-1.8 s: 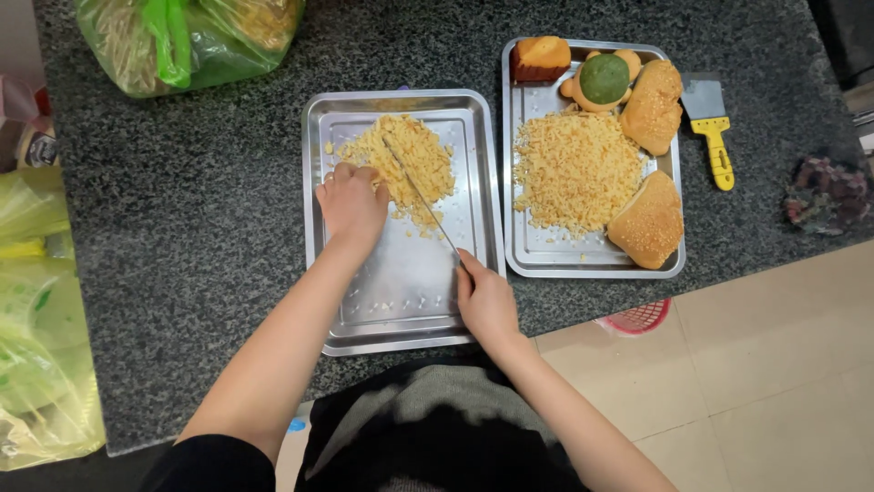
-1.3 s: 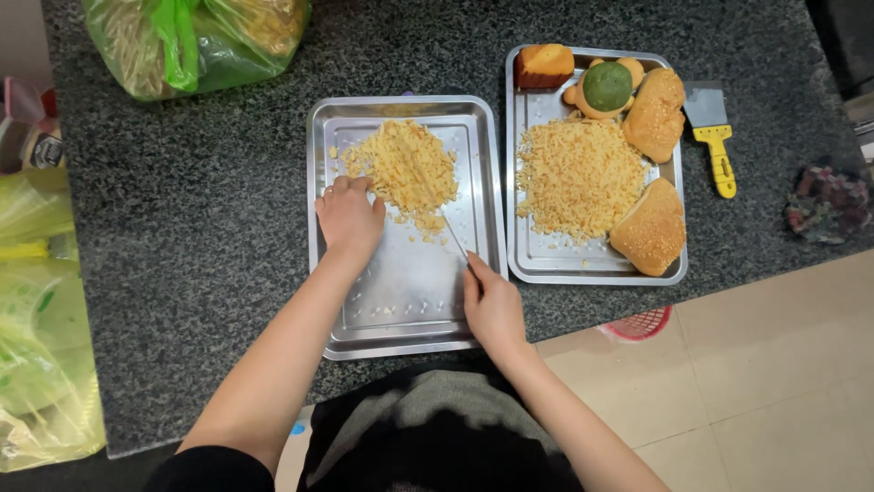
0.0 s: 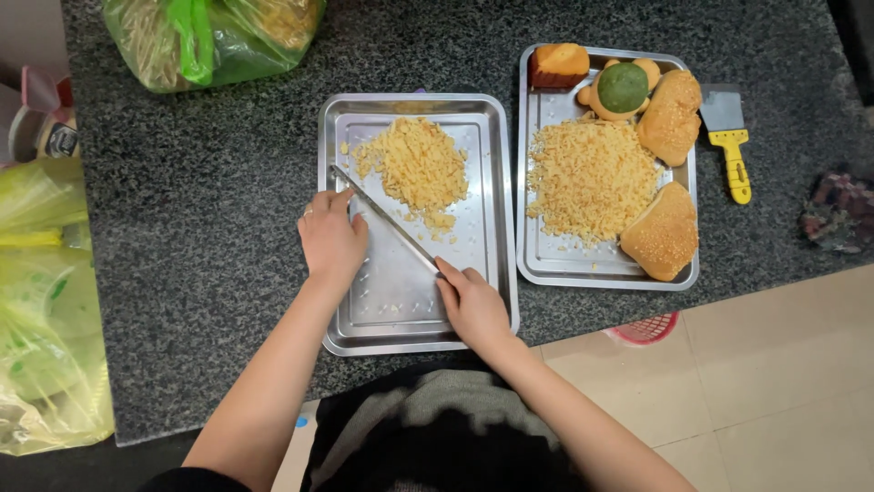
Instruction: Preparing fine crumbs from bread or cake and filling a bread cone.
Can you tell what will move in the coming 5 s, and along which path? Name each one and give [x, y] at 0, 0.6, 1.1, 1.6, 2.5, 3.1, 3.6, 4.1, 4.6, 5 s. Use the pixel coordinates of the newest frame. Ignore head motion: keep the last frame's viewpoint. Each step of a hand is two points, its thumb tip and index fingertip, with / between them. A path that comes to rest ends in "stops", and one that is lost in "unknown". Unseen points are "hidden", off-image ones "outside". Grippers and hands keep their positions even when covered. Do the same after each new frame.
long knife with dark handle: [403, 238] [403, 234] [403, 279] [351, 235] [383, 230] [411, 228] [417, 225] [404, 258] [426, 248] [430, 237]
left hand: [359, 221]/[350, 196] [351, 230]/[350, 202] [345, 225]/[337, 203] [333, 220]/[326, 201] [341, 225]/[331, 204] stops
right hand: [440, 284]/[435, 262] [438, 287]/[434, 266] [443, 336]/[436, 313] [364, 301]/[366, 276] [388, 287]/[395, 261] [414, 290]/[421, 271] [427, 282]/[431, 264] [420, 307]/[423, 288] [435, 307]/[440, 287] [437, 292]/[442, 274]

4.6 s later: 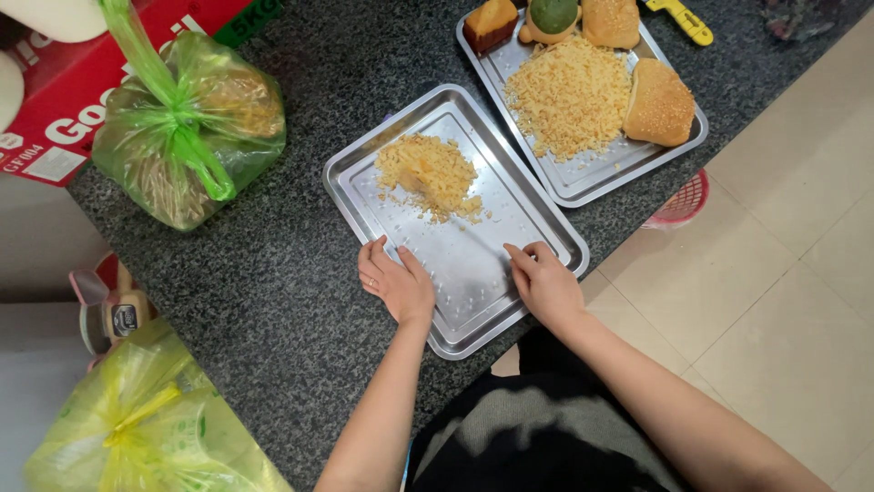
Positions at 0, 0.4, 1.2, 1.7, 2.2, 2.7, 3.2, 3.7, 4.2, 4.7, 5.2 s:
long knife with dark handle: [478, 225] [477, 214] [470, 210] [471, 211] [471, 212] [473, 215] [487, 195] [476, 213] [468, 204] [466, 202] [496, 195]
left hand: [404, 248]/[386, 237] [403, 247]/[384, 237] [404, 247]/[386, 236] [405, 246]/[386, 237] [405, 246]/[385, 237] [405, 247]/[385, 237] [405, 247]/[385, 237] [405, 247]/[386, 236] [406, 245]/[386, 235] [407, 245]/[391, 233] [421, 218]/[398, 204]
right hand: [514, 267]/[507, 250] [509, 254]/[503, 238] [503, 255]/[497, 240] [502, 255]/[496, 241] [501, 257]/[496, 242] [503, 257]/[498, 244] [511, 234]/[511, 222] [501, 251]/[496, 237] [495, 247]/[491, 234] [499, 251]/[498, 238] [536, 244]/[535, 239]

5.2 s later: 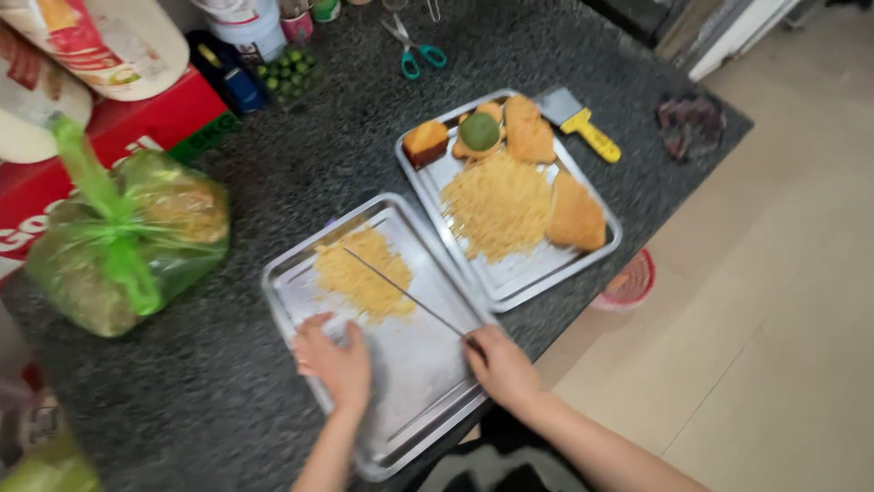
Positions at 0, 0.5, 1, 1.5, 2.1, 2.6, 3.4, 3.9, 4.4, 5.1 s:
long knife with dark handle: [423, 306] [545, 205] [517, 231] [477, 263] [485, 258] stops
small yellow loaf cake: [425, 142] [415, 170] [401, 165] [401, 326] [397, 349] [394, 357] [412, 364] [445, 361] [561, 299] [617, 266]
brown paper cake liner: [427, 156] [420, 180] [411, 172] [405, 321] [401, 341] [399, 350] [423, 333] [480, 310] [666, 216] [591, 272]
left hand: [355, 329]/[331, 316] [418, 188]/[395, 160] [409, 181]/[392, 162] [388, 323]/[396, 337] [389, 338]/[385, 353] [380, 341]/[386, 356] [399, 357]/[401, 350] [441, 356]/[435, 336] [564, 307]/[537, 269] [600, 273]/[584, 268]
right hand: [469, 350]/[469, 345] [580, 265]/[585, 242] [562, 277]/[555, 254] [527, 298]/[518, 277] [459, 339]/[450, 332] [424, 353]/[426, 352] [448, 309]/[447, 311] [517, 278]/[517, 276] [724, 201]/[721, 199] [717, 220]/[710, 220]

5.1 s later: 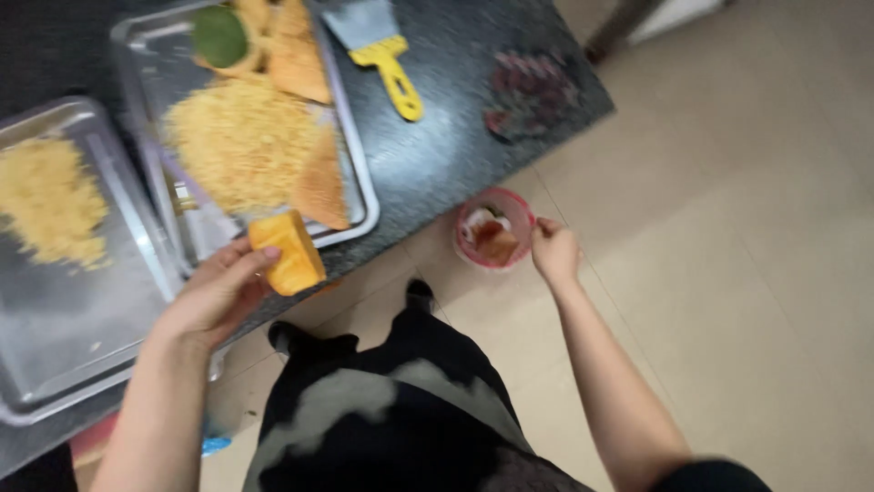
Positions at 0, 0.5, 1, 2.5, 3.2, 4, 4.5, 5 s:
long knife with dark handle: [198, 198] [204, 215] [135, 241] [63, 260] [61, 249] [46, 241] [46, 240] [34, 237]
small yellow loaf cake: [287, 253] [134, 326] [11, 271] [14, 214] stops
left hand: [272, 256]/[281, 244] [136, 320]/[122, 316] [39, 289]/outside [19, 220]/[24, 220] [27, 229]/[19, 220] [21, 229]/[17, 223] stops
right hand: [537, 227]/[539, 225] [238, 266]/[241, 245] [166, 273]/[161, 253] [116, 306]/[113, 285] [100, 284]/[104, 269] [86, 281]/[88, 266] [83, 270]/[86, 258] [70, 269]/[74, 257]

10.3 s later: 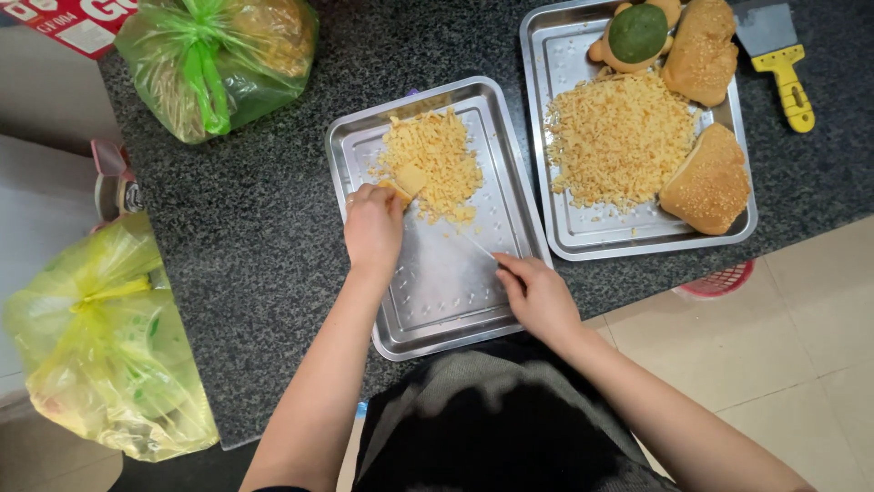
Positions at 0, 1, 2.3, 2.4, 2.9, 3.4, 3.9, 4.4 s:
long knife with dark handle: [464, 236] [442, 226] [452, 238] [454, 239] [461, 244] [458, 239] [452, 238] [464, 247]
right hand: [500, 276]/[492, 259] [473, 260]/[465, 245] [493, 273]/[483, 258] [493, 274]/[484, 258] [499, 282]/[490, 265] [496, 274]/[487, 260] [488, 270]/[480, 256] [500, 285]/[491, 268]

